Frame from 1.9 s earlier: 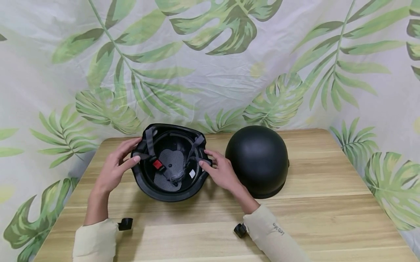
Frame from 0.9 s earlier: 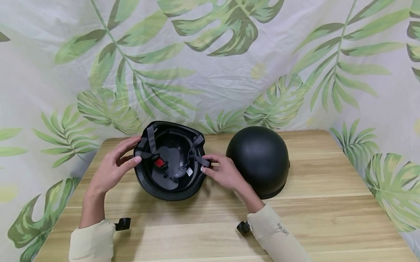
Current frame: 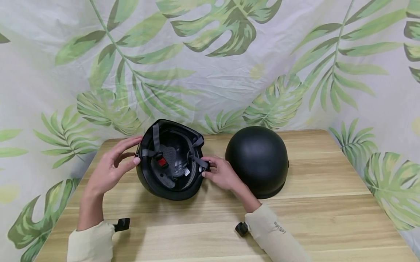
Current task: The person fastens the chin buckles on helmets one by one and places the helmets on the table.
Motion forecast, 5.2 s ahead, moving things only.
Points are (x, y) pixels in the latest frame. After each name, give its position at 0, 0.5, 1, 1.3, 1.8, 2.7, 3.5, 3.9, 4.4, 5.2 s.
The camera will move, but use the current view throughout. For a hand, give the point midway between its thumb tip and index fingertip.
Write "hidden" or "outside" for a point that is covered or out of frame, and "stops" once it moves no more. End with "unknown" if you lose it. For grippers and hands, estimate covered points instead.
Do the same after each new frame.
left hand: (133, 149) (134, 146) (140, 146) (139, 149) (145, 149) (142, 153) (142, 150) stops
right hand: (194, 165) (196, 164) (193, 170) (192, 171) (191, 172) (179, 162) (155, 147) (150, 143) (150, 144) (157, 140)

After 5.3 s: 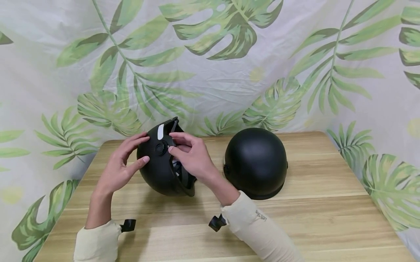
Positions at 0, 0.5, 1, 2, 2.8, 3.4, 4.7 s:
black helmet: (167, 159) (168, 157) (165, 157) (172, 156) (177, 155) (175, 156) (180, 156)
right hand: (162, 141) (174, 139) (177, 139) (193, 140) (200, 141) (201, 144) (203, 146)

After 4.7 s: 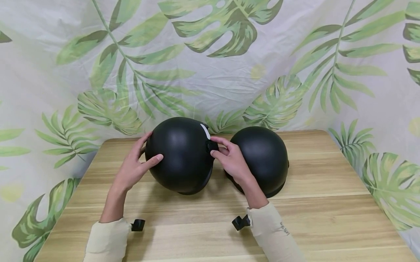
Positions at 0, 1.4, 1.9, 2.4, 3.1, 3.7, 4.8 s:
black helmet: (180, 155) (184, 161) (183, 168) (184, 168) (179, 168) stops
left hand: (150, 143) (156, 149) (160, 152) (159, 152) (153, 152) (151, 151) (154, 147)
right hand: (203, 144) (198, 150) (196, 154) (197, 154) (192, 154) (190, 155) (198, 153)

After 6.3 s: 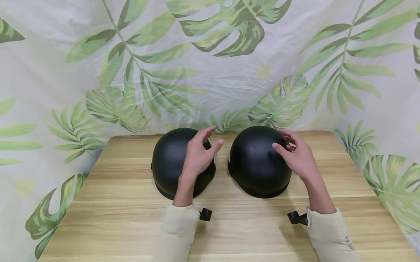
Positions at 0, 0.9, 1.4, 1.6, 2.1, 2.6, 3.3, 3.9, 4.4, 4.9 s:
left hand: (212, 134) (233, 146) (232, 147) (233, 146) (232, 143) (232, 141) (229, 139) stops

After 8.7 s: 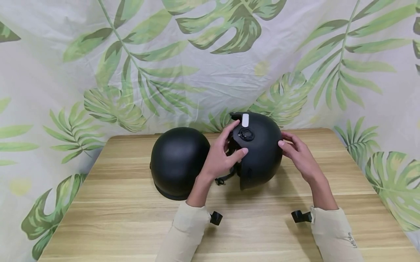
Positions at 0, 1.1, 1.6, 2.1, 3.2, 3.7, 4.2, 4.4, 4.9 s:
left hand: (235, 134) (224, 135) (224, 143) (222, 145) (227, 144) stops
right hand: (270, 137) (267, 138) (277, 134) (283, 133) (278, 139) stops

